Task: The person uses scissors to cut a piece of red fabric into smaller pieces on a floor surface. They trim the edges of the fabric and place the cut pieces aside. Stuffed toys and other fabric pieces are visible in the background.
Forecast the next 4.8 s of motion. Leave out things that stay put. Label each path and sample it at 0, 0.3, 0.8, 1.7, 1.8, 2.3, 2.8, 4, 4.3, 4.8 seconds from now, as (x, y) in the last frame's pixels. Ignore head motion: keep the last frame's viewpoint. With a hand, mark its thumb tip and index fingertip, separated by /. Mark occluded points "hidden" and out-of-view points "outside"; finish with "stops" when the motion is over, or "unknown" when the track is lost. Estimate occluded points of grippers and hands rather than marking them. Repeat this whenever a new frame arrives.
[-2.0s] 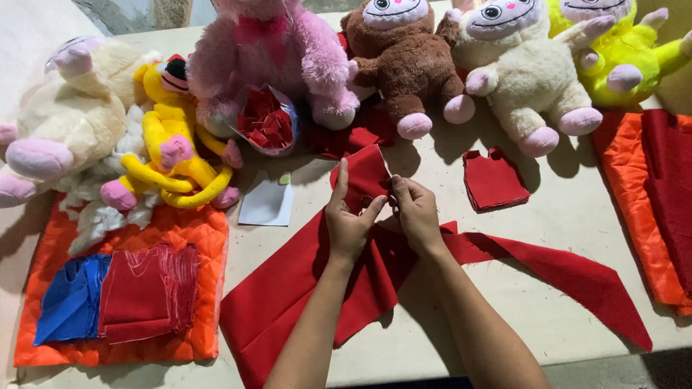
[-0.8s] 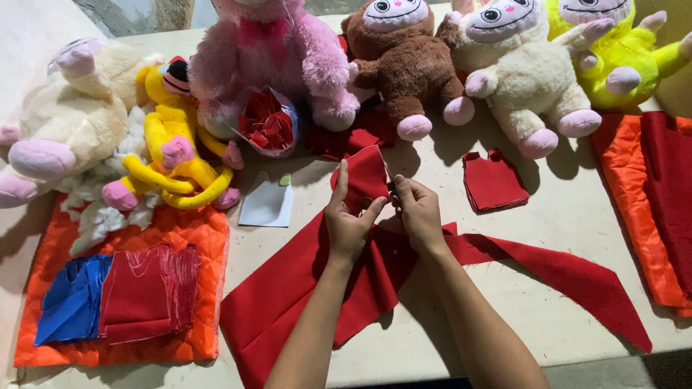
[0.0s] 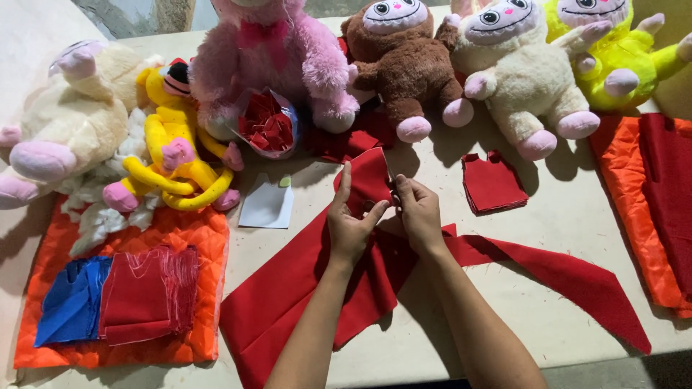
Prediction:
small red fabric piece: (367, 178) (367, 179) (369, 179) (361, 199) (359, 194) (349, 193) (354, 192) (357, 195) stops
left hand: (384, 201)/(340, 157) (385, 202)/(341, 157) (386, 203)/(343, 158) (372, 196)/(368, 191) (365, 195)/(360, 190) (358, 199)/(350, 194) (366, 197)/(357, 192) (376, 194)/(364, 190) stops
right hand: (400, 176)/(390, 192) (403, 172)/(394, 193) (400, 174)/(392, 191) (372, 192)/(378, 194) (377, 187)/(382, 194) (385, 186)/(380, 203) (383, 186)/(380, 209) (386, 183)/(383, 206) (391, 179)/(384, 198) (388, 180)/(381, 189)

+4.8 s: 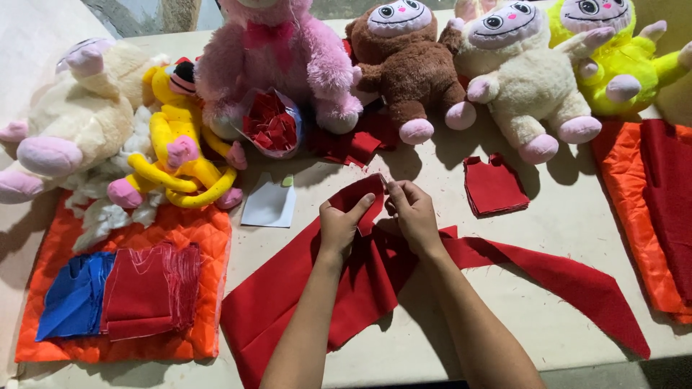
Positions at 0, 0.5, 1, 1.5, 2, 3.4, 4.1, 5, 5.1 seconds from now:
left hand: (378, 196)/(365, 190) (379, 196)/(366, 190) (368, 194)/(359, 189) (369, 191)/(361, 187) (370, 190)/(361, 186) (367, 202)/(360, 199) (347, 193)/(328, 177) (370, 196)/(361, 178) (368, 197)/(352, 174)
right hand: (390, 181)/(383, 190) (391, 181)/(385, 193) (384, 186)/(376, 199) (382, 186)/(375, 197) (385, 185)/(378, 197) (387, 183)/(381, 197) (371, 190)/(378, 196) (372, 196)/(374, 200) (385, 186)/(377, 198)

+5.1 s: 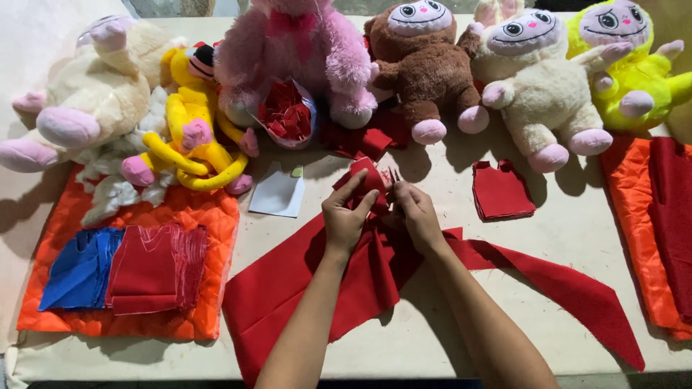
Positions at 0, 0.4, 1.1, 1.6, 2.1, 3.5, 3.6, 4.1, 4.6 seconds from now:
small red fabric piece: (363, 182) (361, 179) (367, 184) (368, 184) (372, 186) (375, 187) stops
left hand: (378, 192)/(364, 168) (377, 192)/(357, 164) (386, 198)/(364, 168) (389, 199)/(366, 169) (391, 201)/(369, 169) (393, 204)/(375, 170) stops

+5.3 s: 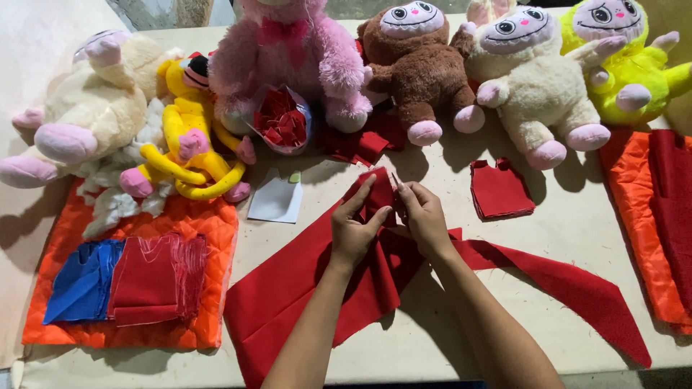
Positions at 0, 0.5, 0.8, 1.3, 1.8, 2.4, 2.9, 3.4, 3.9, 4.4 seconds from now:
left hand: (393, 209)/(376, 174) (387, 206)/(364, 173) (388, 205)/(364, 172) (387, 206)/(362, 172) (388, 206)/(361, 171) (387, 204)/(359, 170) (385, 205)/(359, 171) (391, 209)/(366, 173) stops
right hand: (403, 182)/(395, 193) (396, 188)/(389, 196) (397, 187)/(388, 197) (396, 188)/(388, 199) (395, 189)/(387, 199) (392, 191)/(385, 201) (391, 193)/(384, 201) (394, 190)/(386, 201) stops

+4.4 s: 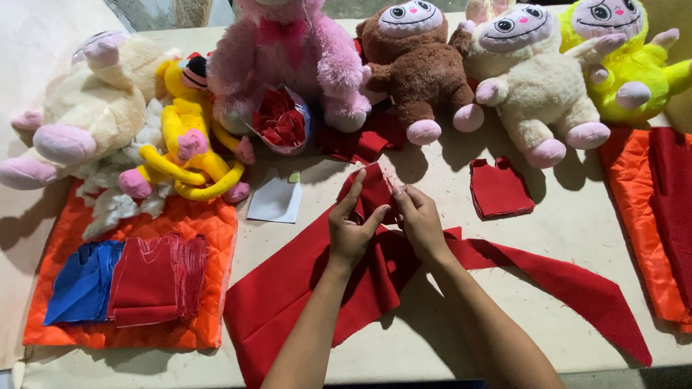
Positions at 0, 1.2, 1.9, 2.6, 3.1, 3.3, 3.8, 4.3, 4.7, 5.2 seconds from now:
small red fabric piece: (371, 189) (386, 171) (371, 186) (382, 187) (378, 189) (373, 183) (368, 189) (364, 193) (348, 184) (340, 181)
small black snip scissors: (393, 190) (423, 179) (410, 182) (393, 186) (398, 190) (396, 187) (394, 193) (394, 189) (390, 187) (379, 200)
left hand: (392, 209)/(365, 172) (383, 200)/(383, 169) (371, 193)/(357, 176) (370, 196)/(360, 173) (382, 195)/(382, 177) (371, 194)/(367, 172) (383, 201)/(370, 169) (357, 195)/(365, 171) (370, 197)/(333, 159) (367, 194)/(313, 155)
right hand: (396, 190)/(389, 202) (403, 181)/(408, 179) (392, 188)/(396, 186) (386, 202)/(383, 194) (386, 199)/(382, 193) (392, 197)/(389, 193) (385, 203)/(379, 197) (383, 198)/(381, 194) (384, 194)/(380, 194) (380, 194)/(369, 200)

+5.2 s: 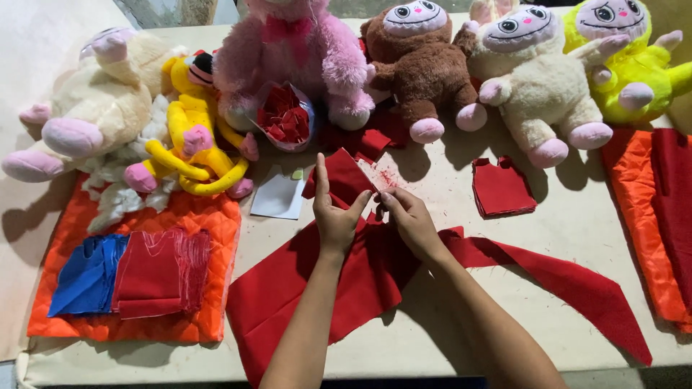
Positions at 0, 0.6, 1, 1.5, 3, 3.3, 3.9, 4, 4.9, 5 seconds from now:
small red fabric piece: (343, 178) (340, 178) (341, 178) (340, 177) (344, 178) (348, 180) (351, 181) (351, 181) stops
left hand: (369, 192)/(316, 153) (367, 193)/(312, 154) (369, 195)/(315, 153) (366, 194)/(310, 151) (371, 197)/(314, 150) (374, 200)/(319, 150) (377, 201)/(323, 149) (378, 201)/(325, 149) (381, 203)/(330, 150) (382, 204)/(331, 150)
right hand: (382, 192)/(371, 198) (385, 193)/(375, 199) (381, 196)/(374, 202) (381, 195)/(374, 202) (384, 193)/(376, 200) (386, 193)/(379, 200) (389, 193)/(381, 201) (387, 193)/(380, 202) (391, 192)/(385, 204) (393, 190)/(386, 202)

